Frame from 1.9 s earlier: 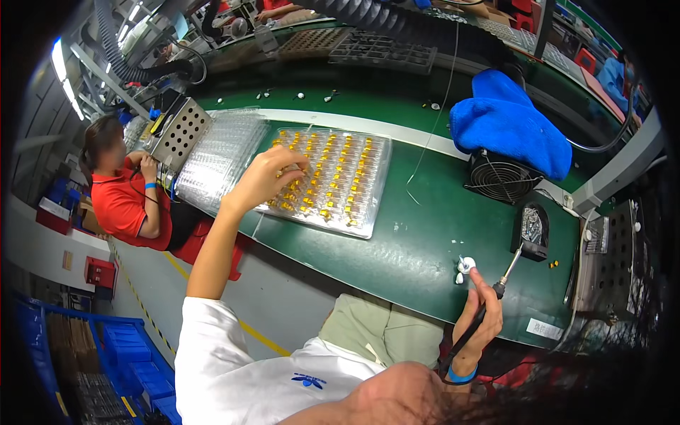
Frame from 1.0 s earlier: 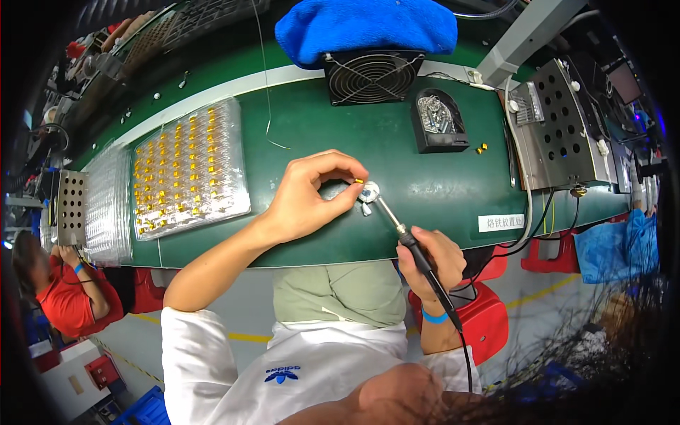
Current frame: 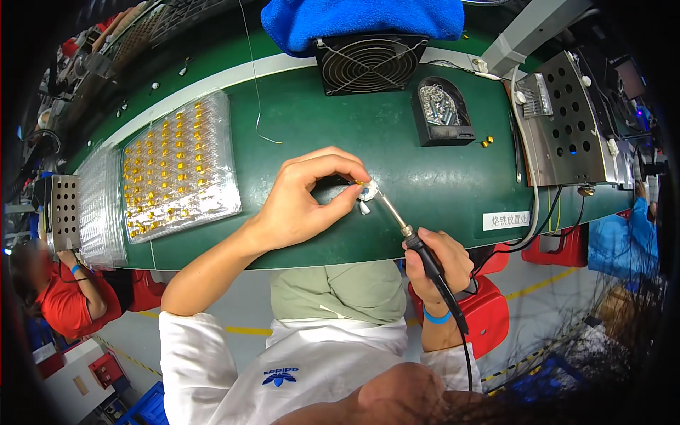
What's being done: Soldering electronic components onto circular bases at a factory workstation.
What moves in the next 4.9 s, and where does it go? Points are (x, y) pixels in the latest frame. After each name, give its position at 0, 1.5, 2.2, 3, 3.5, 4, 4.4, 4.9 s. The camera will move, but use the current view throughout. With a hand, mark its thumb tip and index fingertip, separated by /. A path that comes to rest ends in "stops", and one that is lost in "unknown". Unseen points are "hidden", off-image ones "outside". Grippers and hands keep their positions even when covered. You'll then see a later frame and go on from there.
black-handled soldering iron: (418, 249) (412, 250) (452, 183) (426, 204) (404, 207) (411, 199) (413, 199) (425, 239)
white earbud shell with blue circuit: (364, 199) hidden (296, 162) (220, 36) (220, 36) (220, 36) (220, 36) hidden
small yellow button battery: (360, 183) hidden (288, 142) (249, 34) (249, 34) hidden hidden hidden
white earbud shell with blue circuit: hidden hidden hidden (232, 86) (352, 198) stops
small yellow button battery: hidden hidden hidden hidden hidden hidden (140, 150) (340, 169)
right hand: (404, 251)/(422, 231) (399, 248)/(415, 228) (438, 180)/(453, 148) (405, 208)/(423, 180) (382, 212)/(381, 197) (381, 211)/(382, 190) (376, 214)/(385, 193) (404, 253)/(424, 210)

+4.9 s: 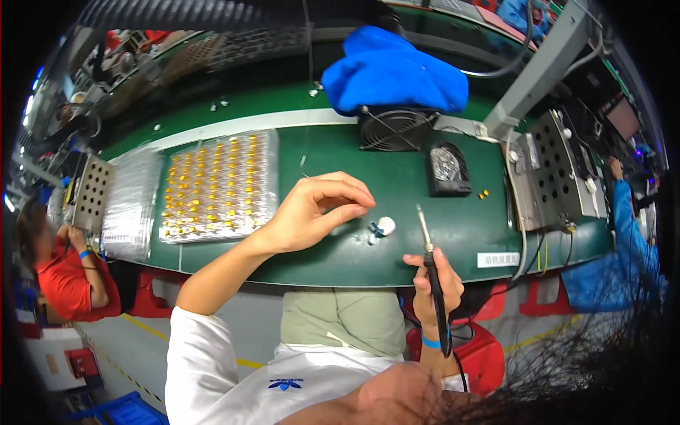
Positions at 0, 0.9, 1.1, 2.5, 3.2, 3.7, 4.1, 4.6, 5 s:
black-handled soldering iron: (431, 268) (417, 284) (416, 284) (416, 285) (417, 286) (420, 279) (434, 261) (422, 255) (432, 256)
white earbud shell with blue circuit: (374, 234) (374, 234) (374, 234) (374, 234) (374, 234) (382, 227) (323, 188) (307, 87) (307, 87)
small yellow button battery: (371, 207) (378, 228) (378, 227) (379, 227) hidden hidden (318, 174) hidden hidden
left hand: (361, 211)/(370, 203) (371, 232)/(376, 228) (372, 232)/(376, 228) (376, 231)/(386, 220) unknown
right hand: (414, 279)/(432, 246) (400, 281)/(419, 266) (399, 281)/(418, 267) (400, 281)/(418, 267) (401, 282)/(419, 267) (407, 285)/(427, 265) (417, 264)/(437, 244) (402, 256)/(425, 240) (407, 255)/(426, 235)

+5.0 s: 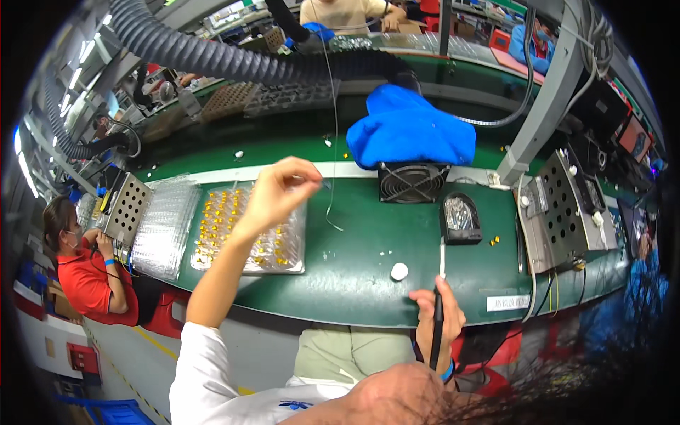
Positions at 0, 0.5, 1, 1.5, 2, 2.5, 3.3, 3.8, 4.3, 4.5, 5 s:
black-handled soldering iron: (439, 297) (430, 290) (427, 290) (432, 292) (436, 310) (431, 323) stops
white earbud shell with blue circuit: (322, 185) (394, 271) (395, 281) stops
small yellow button battery: hidden hidden hidden (233, 229) (382, 250) (394, 270) stops
left hand: (315, 186)/(318, 180) (381, 271)/(387, 265) (294, 247)/(299, 236) (230, 233)/(228, 225) (375, 255)/(382, 246) (385, 268)/(393, 265) unknown
right hand: (415, 297)/(434, 278) (402, 293)/(416, 284) (400, 296)/(408, 284) (405, 293)/(414, 282) (418, 320)/(435, 293) (413, 318)/(436, 308) stops

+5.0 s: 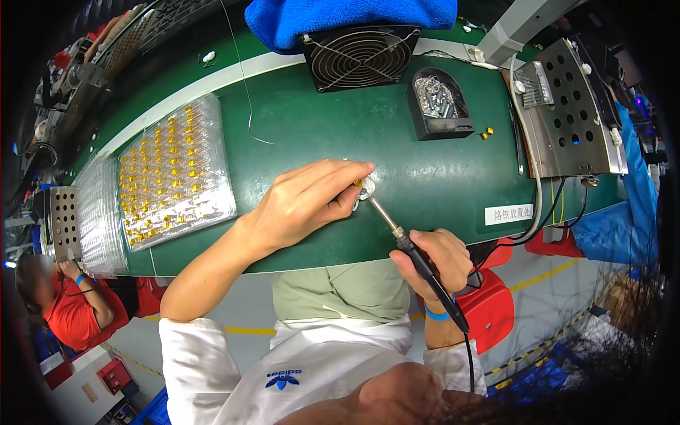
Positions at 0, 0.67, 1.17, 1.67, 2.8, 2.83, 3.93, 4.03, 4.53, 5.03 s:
black-handled soldering iron: (411, 252) (412, 252) (414, 253) (411, 254) (435, 215) (433, 213) (433, 211) (432, 211) (428, 209) (424, 201)
small yellow button battery: (359, 184) hidden hidden hidden (352, 170) (352, 171) (355, 175) (355, 175) (355, 175) (279, 103)
white earbud shell with blue circuit: hidden hidden hidden hidden hidden hidden hidden hidden (236, 145) (265, 154)
white earbud shell with blue circuit: hidden hidden hidden hidden hidden hidden hidden hidden (247, 115) (274, 131)
left hand: (351, 187)/(370, 165) (350, 196)/(372, 170) (349, 197)/(374, 168) (348, 196)/(373, 169) (347, 179)/(356, 157) (347, 178)/(357, 156) (303, 44)/(306, 24) (299, 42)/(302, 28) (243, 124)/(243, 112) (345, 190)/(349, 175)
right hand: (389, 251)/(416, 232) (388, 252)/(416, 230) (391, 251)/(418, 231) (387, 252)/(414, 232) (406, 220)/(421, 198) (401, 217)/(415, 196) (410, 210)/(424, 191) (406, 209)/(419, 191) (402, 202)/(408, 186) (399, 193)/(411, 175)

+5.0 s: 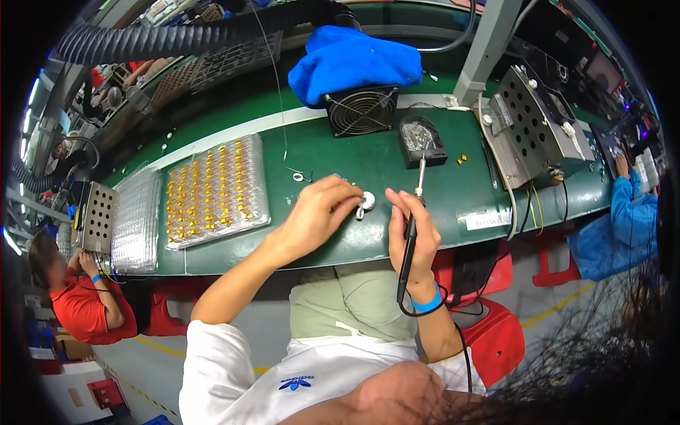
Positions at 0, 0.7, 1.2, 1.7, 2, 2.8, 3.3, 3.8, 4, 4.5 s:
black-handled soldering iron: (415, 212) (424, 218) (401, 215) (401, 215) (416, 212) (406, 213) (404, 223) (415, 251) (411, 249) (406, 250)
white earbud shell with blue circuit: (360, 209) (251, 113) (278, 98) (278, 98) (278, 98) (278, 98) (278, 98) hidden hidden hidden
small yellow button battery: (310, 146) (261, 103) (267, 100) (275, 96) (281, 93) (281, 93) (281, 93) hidden hidden hidden
white earbud shell with blue circuit: (307, 163) (341, 184) stops
small yellow button battery: hidden hidden hidden hidden hidden (236, 214) (280, 199) (368, 201) (370, 208) (373, 209)
left hand: (357, 209)/(360, 198) (250, 109)/(250, 104) (156, 149)/(157, 143) (228, 161)/(231, 142) (356, 202)/(362, 193) (224, 223)/(225, 212) (264, 200)/(270, 189) (356, 197)/(363, 192) stops
right hand: (397, 209)/(403, 191) (406, 216)/(411, 200) (385, 218)/(389, 199) (391, 221)/(391, 202) (397, 211)/(401, 195) (386, 217)/(381, 199) (382, 231)/(392, 204) (401, 248)/(416, 231) (395, 250)/(410, 232) (388, 250)/(406, 233)

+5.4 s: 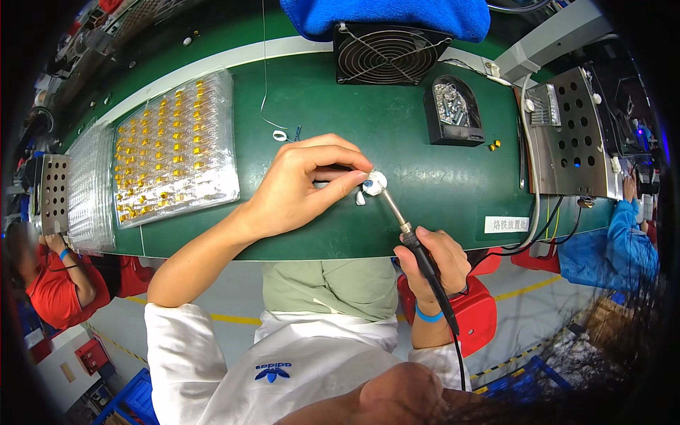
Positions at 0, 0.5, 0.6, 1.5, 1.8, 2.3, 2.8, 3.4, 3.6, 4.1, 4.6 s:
black-handled soldering iron: (414, 248) (413, 248) (413, 248) (412, 250) (416, 247) (429, 236) (419, 227) (423, 225) (434, 218) (404, 208) (428, 201)
white earbud shell with blue circuit: (362, 193) (364, 194) (366, 194) (368, 192) (369, 192) (299, 165) (238, 13) (238, 13) (238, 13) hidden hidden
small yellow button battery: (364, 173) (362, 174) (363, 175) (365, 173) (365, 173) (289, 146) (248, 6) (248, 6) (248, 6) hidden hidden
white earbud shell with blue circuit: hidden hidden hidden hidden hidden hidden hidden (158, 85) (310, 144) (340, 168) (365, 188)
right hand: (392, 247)/(420, 228) (392, 247)/(417, 227) (390, 246)/(416, 227) (389, 248)/(415, 228) (391, 246)/(418, 226) (409, 236)/(432, 218) (396, 225)/(422, 208) (399, 227)/(422, 200) (403, 216)/(411, 198) (379, 208)/(383, 199) (395, 204)/(399, 187)

